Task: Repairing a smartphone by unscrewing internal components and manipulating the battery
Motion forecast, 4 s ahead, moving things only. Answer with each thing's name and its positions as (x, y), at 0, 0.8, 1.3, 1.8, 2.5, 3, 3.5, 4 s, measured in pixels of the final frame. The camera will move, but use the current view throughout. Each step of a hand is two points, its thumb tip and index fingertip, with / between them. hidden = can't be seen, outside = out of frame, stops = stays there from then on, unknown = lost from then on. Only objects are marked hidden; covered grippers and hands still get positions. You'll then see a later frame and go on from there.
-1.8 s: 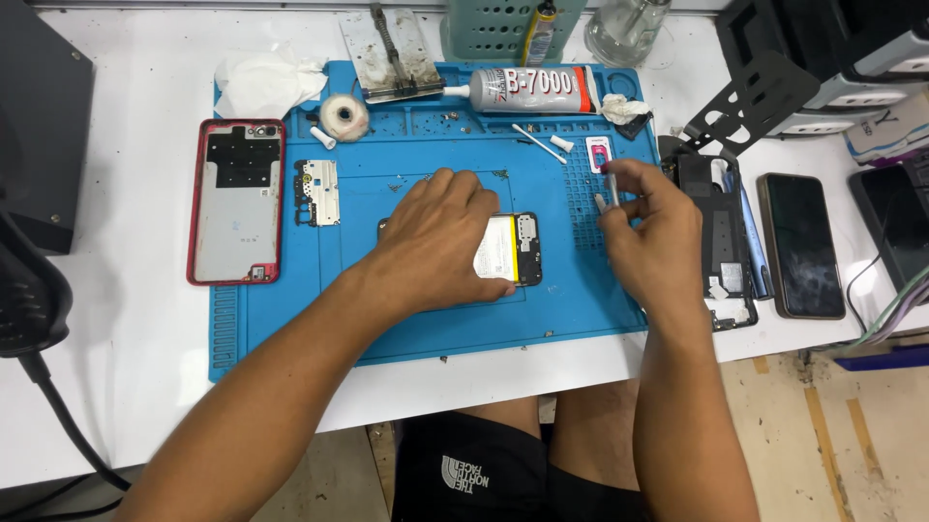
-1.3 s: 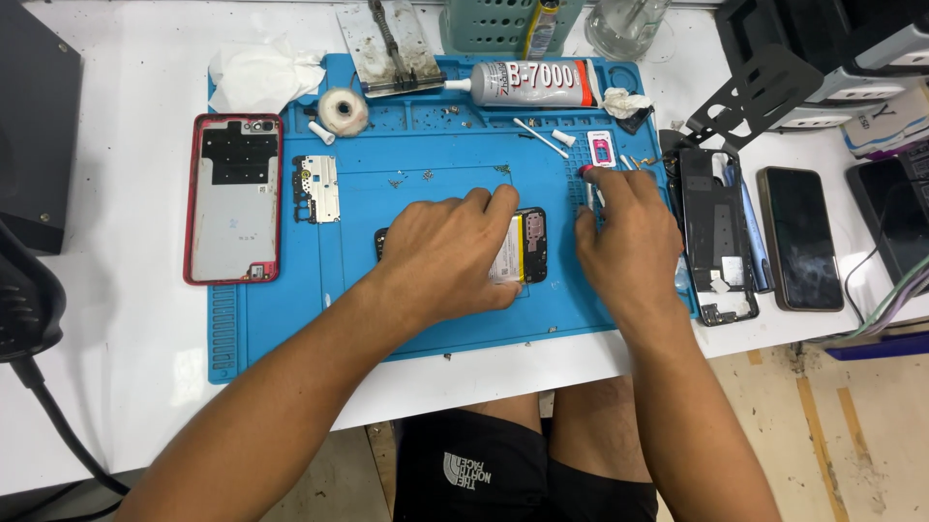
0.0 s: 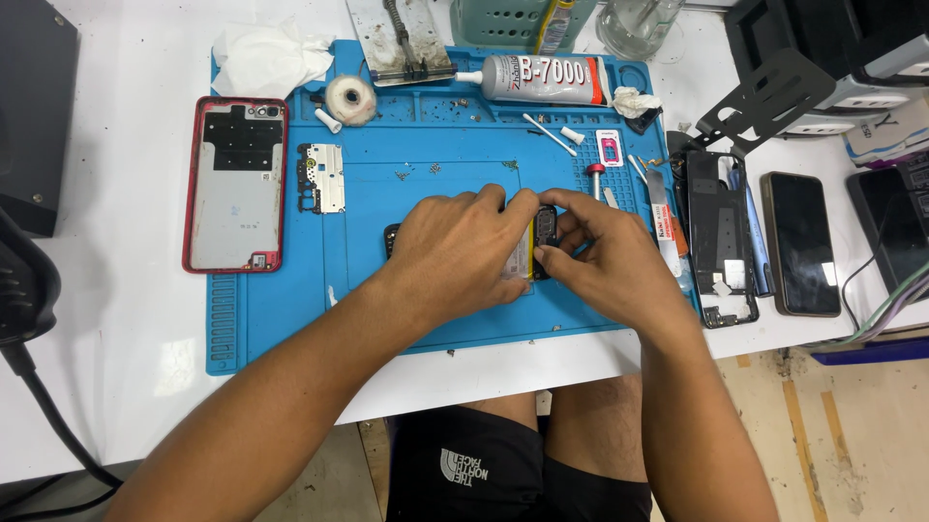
small black speaker cover with silver plate: (546, 236) (539, 228) (535, 223) (540, 229) (547, 237) (552, 240) (579, 245) (586, 252)
right hand: (545, 254)/(544, 198) (535, 239)/(544, 222) (540, 237)/(548, 219) (519, 227)/(546, 230) (549, 252)/(558, 203) (561, 255)/(558, 208) (592, 255)/(588, 203) (594, 260)/(592, 207)

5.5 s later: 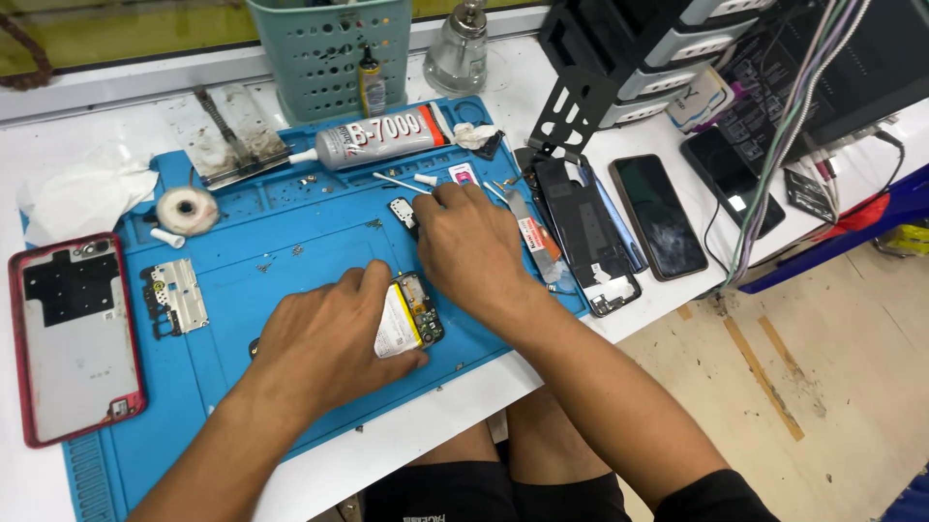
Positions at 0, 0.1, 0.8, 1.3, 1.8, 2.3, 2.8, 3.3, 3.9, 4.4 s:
metal tweezers: hidden hidden hidden hidden (517, 239) (513, 240) (516, 243) (514, 242) (515, 238) (529, 268)
right hand: (432, 228)/(423, 209) (453, 231)/(445, 212) (469, 233)/(465, 227) (478, 249)/(470, 237) (486, 272)/(481, 255) (493, 280)/(490, 260) (498, 281)/(495, 264) (504, 281)/(495, 262) (498, 285)/(485, 262) (441, 304)/(434, 262)

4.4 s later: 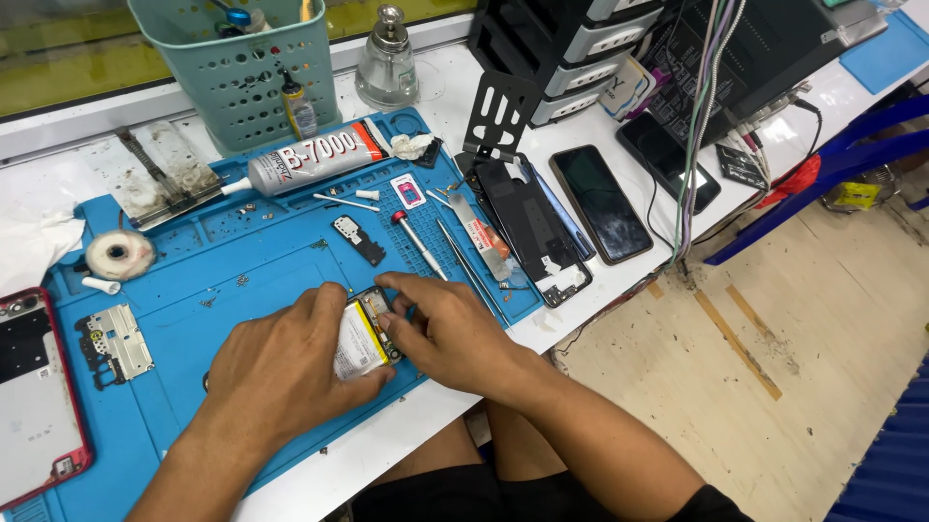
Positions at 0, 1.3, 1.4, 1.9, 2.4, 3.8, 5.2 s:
right hand: (385, 319)/(375, 278) (387, 326)/(381, 291) (388, 326)/(380, 292) (389, 331)/(384, 294) (390, 332)/(383, 296) stops

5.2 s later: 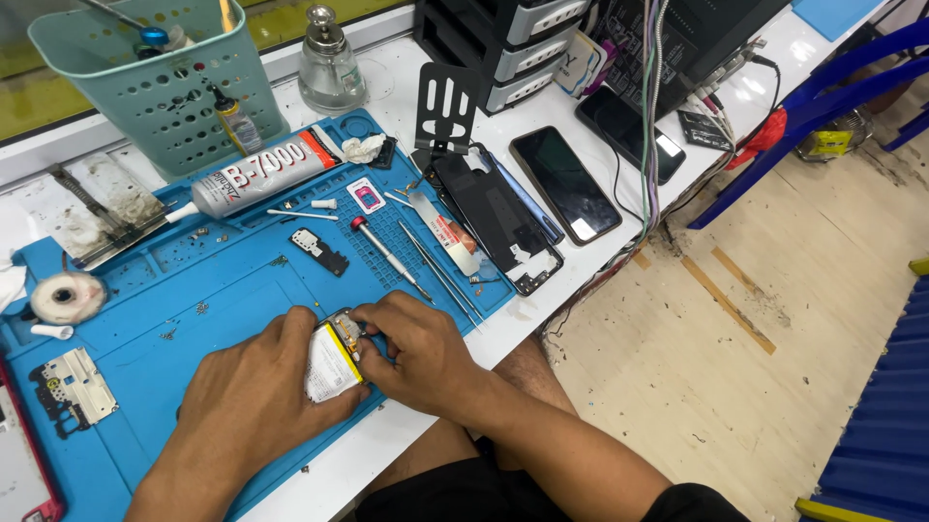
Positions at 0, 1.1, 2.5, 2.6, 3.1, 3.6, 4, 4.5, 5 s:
opened smartphone with white and yellow battery: (279, 386) (283, 383) (275, 372) (273, 369) (273, 367) (266, 371) (268, 372) (267, 370) (270, 365)
left hand: (357, 386)/(303, 352) (359, 390)/(307, 349) (344, 373)/(305, 306) (343, 371)/(303, 304) (349, 370)/(304, 306) (348, 369)/(305, 315) (353, 369)/(306, 321) (344, 367)/(306, 328) (348, 371)/(315, 298)
right hand: (363, 341)/(349, 314) (365, 339)/(352, 314) (392, 310)/(369, 299) (403, 306)/(389, 287) (391, 349)/(378, 296) (367, 372)/(350, 323) (345, 400)/(321, 344) (322, 407)/(304, 352) (367, 359)/(361, 314)

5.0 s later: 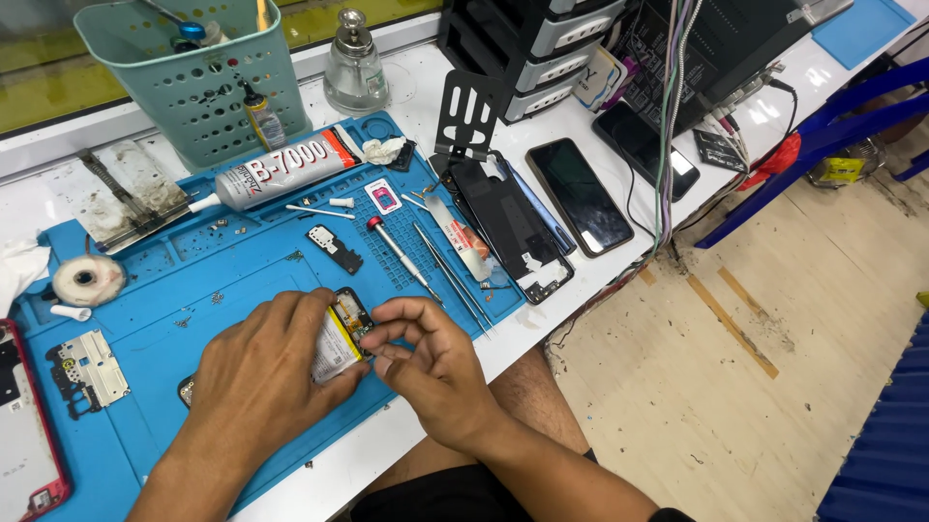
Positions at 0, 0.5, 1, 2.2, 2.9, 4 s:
left hand: (358, 371)/(330, 296) (361, 370)/(351, 331) (361, 368)/(350, 336) (358, 372)/(346, 341) (358, 371)/(357, 335) (362, 368)/(355, 339)
right hand: (380, 360)/(376, 314) (383, 347)/(381, 309) (383, 346)/(383, 307) (387, 379)/(383, 362) (387, 379)/(383, 362) (690, 333)/(687, 285)

